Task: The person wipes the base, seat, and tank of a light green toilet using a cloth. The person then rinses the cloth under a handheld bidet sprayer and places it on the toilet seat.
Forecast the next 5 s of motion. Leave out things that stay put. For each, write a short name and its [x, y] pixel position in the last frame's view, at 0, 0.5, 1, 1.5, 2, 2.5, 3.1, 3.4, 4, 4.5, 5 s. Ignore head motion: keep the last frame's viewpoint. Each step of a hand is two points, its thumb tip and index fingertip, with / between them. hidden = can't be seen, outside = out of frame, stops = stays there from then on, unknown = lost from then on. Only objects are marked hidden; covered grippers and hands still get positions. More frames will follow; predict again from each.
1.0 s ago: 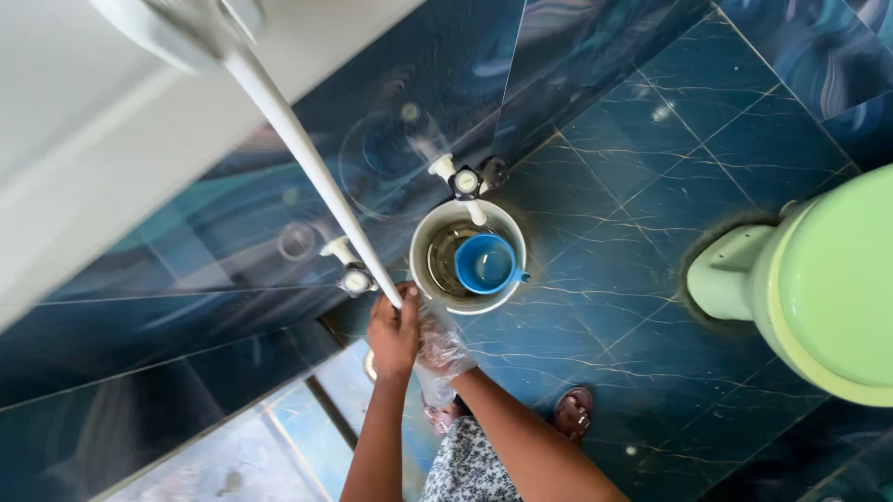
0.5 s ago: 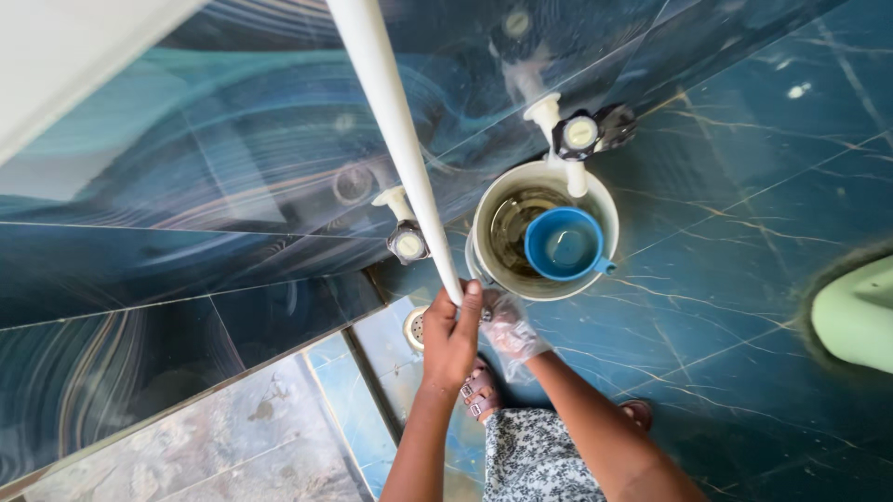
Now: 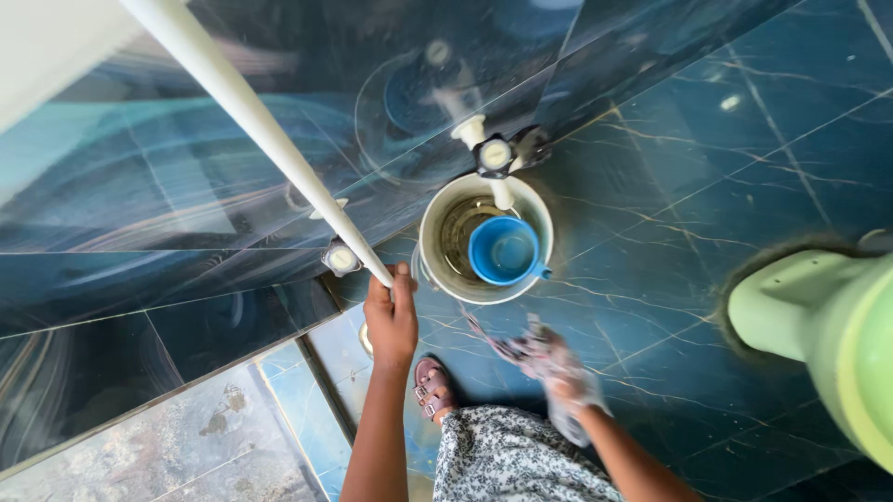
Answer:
patterned dark cloth: [519, 349] [684, 362] [480, 187] [504, 232] [479, 206] [487, 222] [469, 208] [480, 216] [446, 223] [634, 289] outside
white sprayer hose: [272, 144] [141, 170] [141, 170] [141, 170] [141, 170] [141, 170] [141, 170] [141, 170] [141, 170] [141, 170] hidden
clear plastic glove: [564, 382] [757, 423] [535, 243] [555, 280] [504, 209] [531, 230] [493, 193] [522, 215] [483, 241] [734, 319] outside
left hand: [403, 273]/[401, 277] [612, 405]/[569, 342] [490, 215]/[482, 202] [481, 268]/[478, 260] [491, 239]/[488, 235] [466, 217]/[480, 208] [501, 236]/[498, 228] [487, 250]/[486, 249] [447, 259]/[446, 256] [592, 303]/[583, 303] outside
right hand: [536, 359]/[529, 338] [699, 379]/[697, 335] [526, 212]/[523, 168] [501, 249]/[509, 207] [467, 186]/[458, 160] [490, 214]/[481, 182] [455, 170]/[454, 166] [493, 153]/[475, 178] [447, 214]/[439, 180] [700, 272]/[704, 250] outside

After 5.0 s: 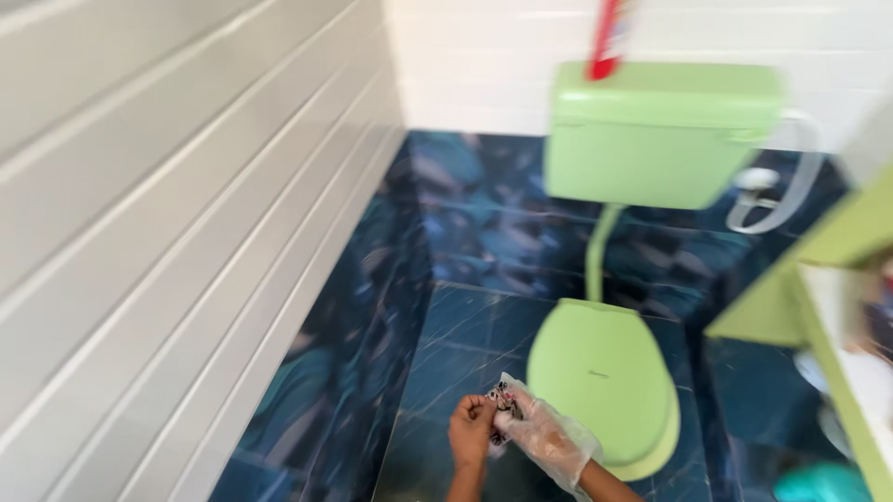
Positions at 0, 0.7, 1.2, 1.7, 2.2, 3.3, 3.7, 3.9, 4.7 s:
patterned dark cloth: [501, 414] outside outside outside outside hidden hidden hidden hidden
clear plastic glove: [550, 435] outside outside outside outside [587, 426] [595, 363] [583, 394] [583, 394]
left hand: [495, 406]/[495, 408] outside outside outside [680, 497]/outside [598, 384]/[600, 373] [582, 350]/[580, 345] [569, 394]/[561, 389] [566, 378]/[542, 347]
right hand: [503, 421]/[505, 393] outside outside outside outside [658, 491]/[648, 481] [669, 400]/[661, 401] [659, 401]/[652, 403] [660, 354]/[656, 321]

